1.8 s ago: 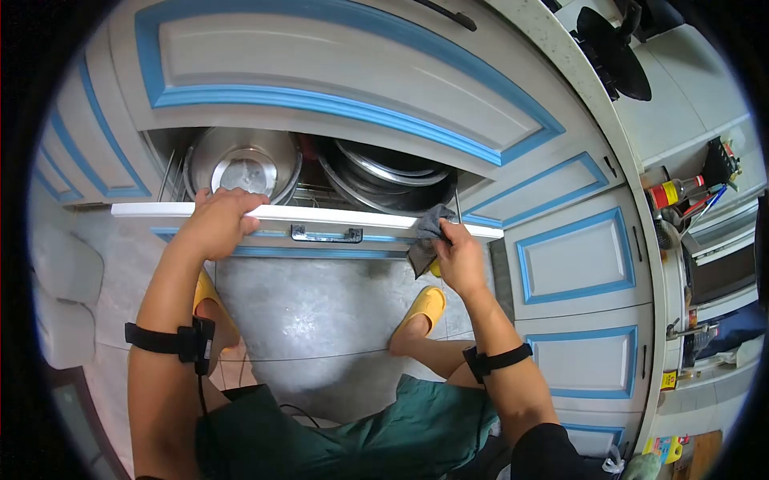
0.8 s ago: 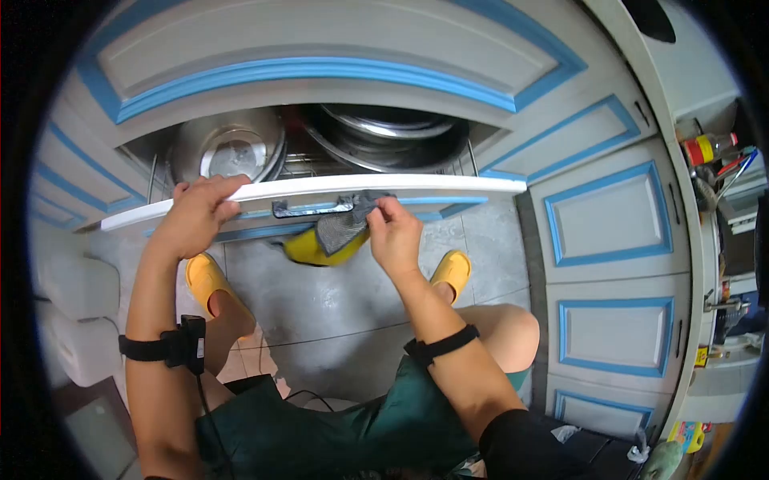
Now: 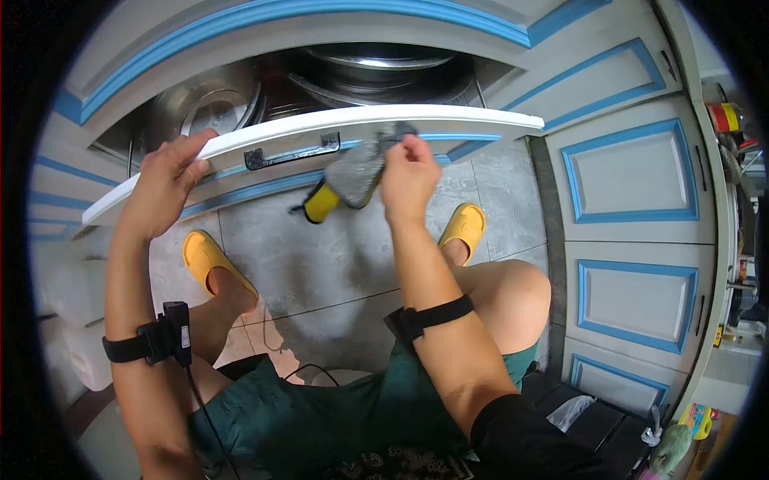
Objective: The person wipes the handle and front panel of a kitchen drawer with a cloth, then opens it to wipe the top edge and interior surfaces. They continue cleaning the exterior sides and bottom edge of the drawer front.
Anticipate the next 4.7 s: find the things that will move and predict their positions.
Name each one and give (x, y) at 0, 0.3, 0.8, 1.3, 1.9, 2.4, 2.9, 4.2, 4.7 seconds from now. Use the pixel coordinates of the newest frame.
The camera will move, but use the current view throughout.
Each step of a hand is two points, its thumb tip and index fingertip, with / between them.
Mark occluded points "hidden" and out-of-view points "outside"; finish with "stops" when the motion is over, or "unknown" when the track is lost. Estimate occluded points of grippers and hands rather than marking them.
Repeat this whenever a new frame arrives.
grey mesh cleaning cloth: (359, 168) (347, 162) (356, 125) (305, 162) (303, 172) (289, 170) (311, 170) (293, 216) (306, 179)
yellow and black cloth: (320, 203) (340, 206) (335, 189) (238, 217) (235, 222) (239, 218) (244, 226) hidden (280, 229)
left hand: (202, 165)/(212, 139) (201, 164)/(212, 137) (203, 168)/(212, 143) (172, 178)/(173, 158) (181, 184)/(176, 157) (182, 179)/(177, 151) (178, 181)/(174, 151) (190, 177)/(187, 162) (189, 179)/(186, 163)
right hand: (393, 141)/(393, 138) (372, 139)/(375, 134) (373, 136)/(371, 117) (316, 136)/(294, 124) (312, 139)/(302, 134) (292, 145)/(279, 128) (326, 132)/(318, 106) (317, 191)/(312, 190) (329, 149)/(327, 152)

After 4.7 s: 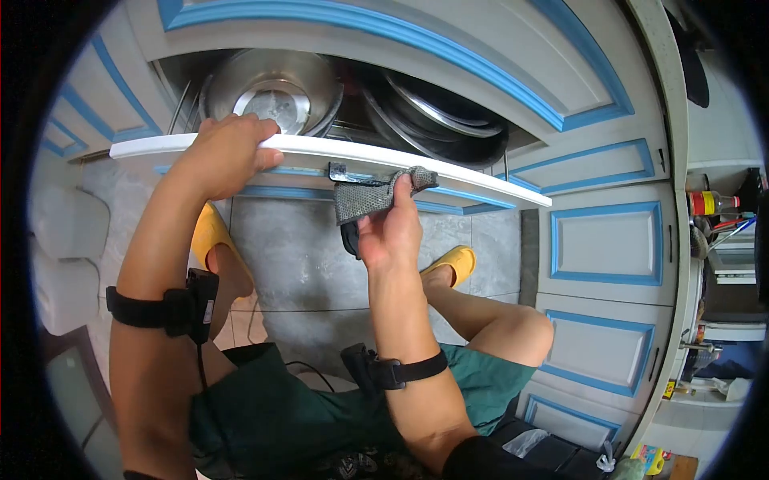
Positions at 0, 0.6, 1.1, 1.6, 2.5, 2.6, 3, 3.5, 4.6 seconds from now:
grey mesh cleaning cloth: (373, 196) (374, 200) (389, 195) (381, 193) (309, 177) (311, 179) (330, 192) (326, 182) (367, 180)
right hand: (402, 177)/(395, 178) (395, 178)/(391, 181) (423, 190)/(405, 186) (416, 181)/(406, 172) (327, 163)/(322, 172) (333, 162)/(325, 175) (363, 173)/(343, 179) (358, 163)/(339, 172) (369, 178)/(368, 176)

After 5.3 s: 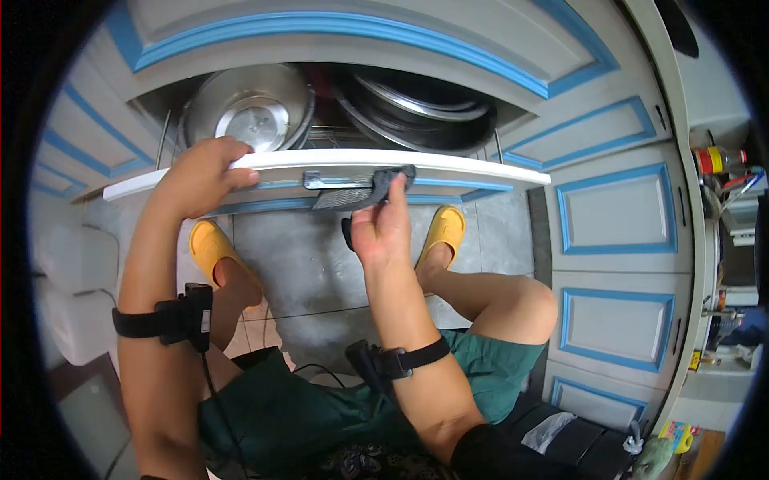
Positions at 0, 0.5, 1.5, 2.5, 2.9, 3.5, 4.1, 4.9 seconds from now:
grey mesh cleaning cloth: (367, 192) (384, 202) (416, 173) (425, 176) (389, 176) (516, 166) (487, 172) (469, 172)
right hand: (396, 175)/(389, 171) (416, 173)/(399, 168) (400, 178)/(413, 165) (426, 178)/(437, 175) (391, 180)/(403, 173) (513, 168)/(513, 167) (487, 171)/(489, 170) (450, 168)/(471, 165)

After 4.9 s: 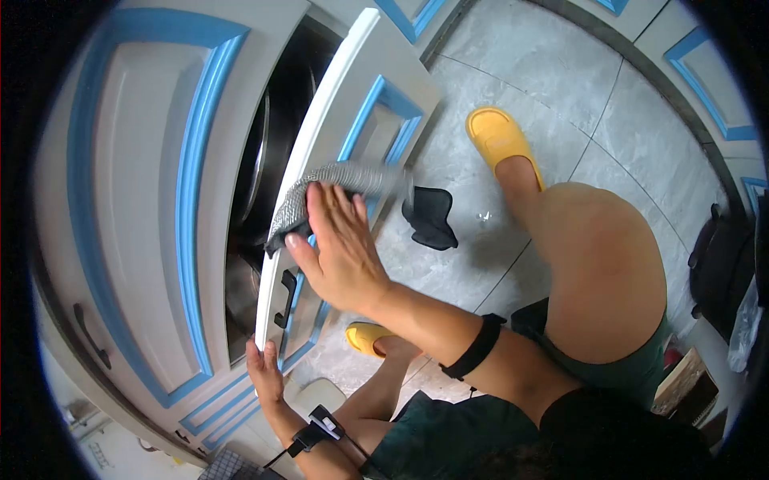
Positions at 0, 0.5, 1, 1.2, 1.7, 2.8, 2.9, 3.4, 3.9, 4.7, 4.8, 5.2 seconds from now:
grey mesh cleaning cloth: (322, 190) (347, 127) (328, 150) (353, 38) (312, 247) (290, 320) (296, 322) (296, 317) (295, 322) (309, 305) (304, 312) (308, 295)
right hand: (292, 242)/(316, 180) (311, 158)/(351, 103) (287, 209)/(300, 149) (324, 62)/(349, 26) (309, 274)/(296, 266) (291, 302)/(279, 289) (296, 314)/(285, 296) (302, 295)/(287, 283) (282, 321)/(284, 308) (288, 292)/(295, 281) (285, 296)/(288, 289) (295, 273)/(286, 269)

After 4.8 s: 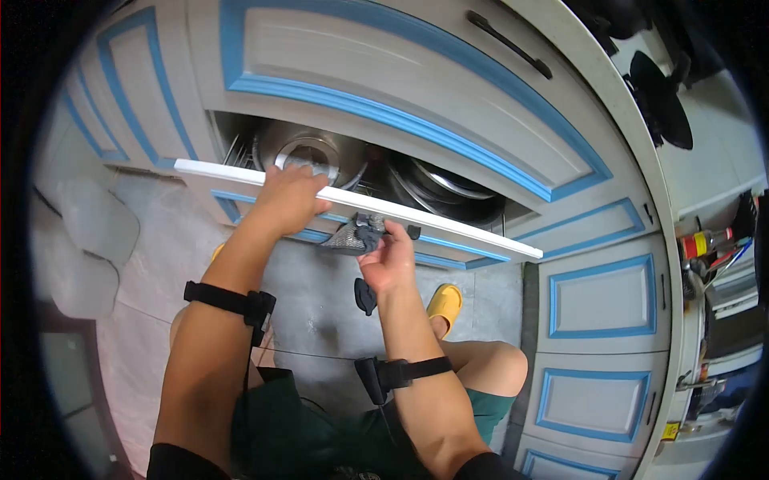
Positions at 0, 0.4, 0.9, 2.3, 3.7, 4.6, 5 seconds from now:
grey mesh cleaning cloth: (358, 235) (375, 236) (355, 239) (383, 248) (432, 193) (426, 235) (390, 236)
right hand: (383, 220)/(379, 216) (411, 230)/(407, 219) (378, 221)/(384, 219) (402, 241)/(406, 227) (405, 233)/(409, 228) (425, 237)/(431, 233) (394, 231)/(392, 210)

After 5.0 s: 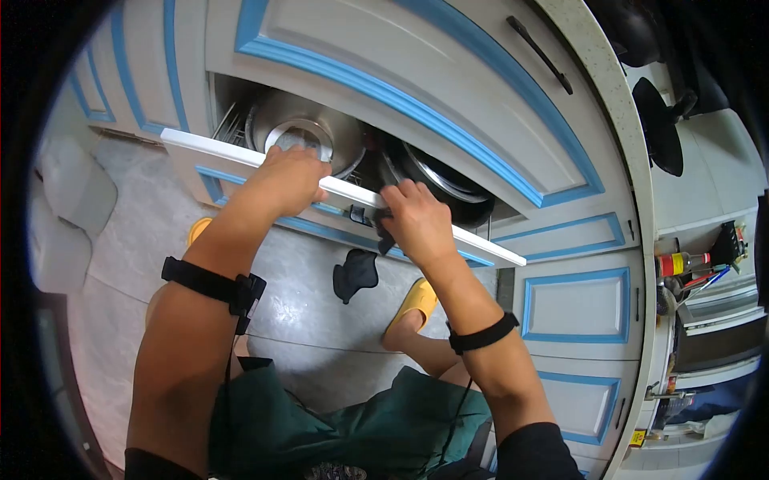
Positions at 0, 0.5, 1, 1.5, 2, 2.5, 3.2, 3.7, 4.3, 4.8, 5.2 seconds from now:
grey mesh cleaning cloth: (386, 228) (420, 230) (408, 216) (447, 239) (440, 241) (449, 240) (489, 256) (416, 229) (431, 250) (444, 252) (449, 261)
left hand: (320, 197)/(317, 181) (322, 193)/(320, 178) (320, 197)/(321, 179) (322, 195)/(320, 181) (322, 196)/(319, 180) (320, 192)/(317, 176) (323, 196)/(322, 178) (328, 202)/(324, 183) (322, 194)/(313, 174) (313, 187)/(306, 168) (302, 180)/(294, 161)
right hand: (389, 223)/(390, 202) (427, 232)/(437, 211) (400, 221)/(407, 198) (448, 235)/(448, 221) (441, 231)/(440, 219) (447, 232)/(452, 228) (499, 252)/(506, 243) (419, 236)/(429, 235) (417, 246)/(430, 238) (435, 243)/(446, 240) (463, 264)/(464, 263)

